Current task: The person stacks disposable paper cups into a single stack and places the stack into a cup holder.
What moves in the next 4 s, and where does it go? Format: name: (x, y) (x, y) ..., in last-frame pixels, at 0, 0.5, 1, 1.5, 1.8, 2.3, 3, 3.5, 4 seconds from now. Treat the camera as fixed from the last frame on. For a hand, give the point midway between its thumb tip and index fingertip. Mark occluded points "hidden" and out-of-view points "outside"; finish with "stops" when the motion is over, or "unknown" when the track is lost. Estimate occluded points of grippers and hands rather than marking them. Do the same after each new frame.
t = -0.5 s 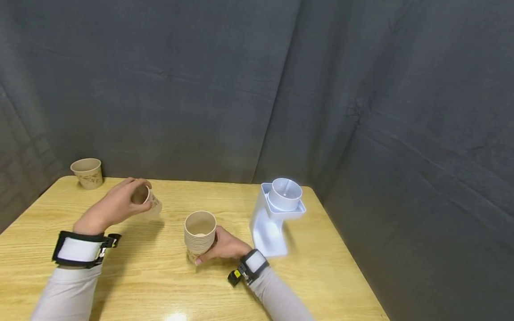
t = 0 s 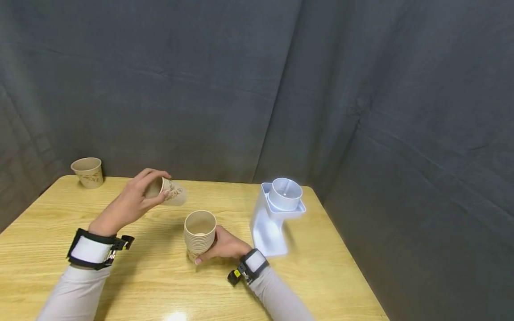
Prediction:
brown paper cup with leaf print: (169, 192) (186, 197) (194, 210) (200, 215) (201, 216) (201, 224) (200, 230) (200, 226) (200, 226)
left hand: (168, 187) (181, 190) (192, 201) (203, 207) (206, 208) (219, 222) (215, 228) (178, 205) unknown

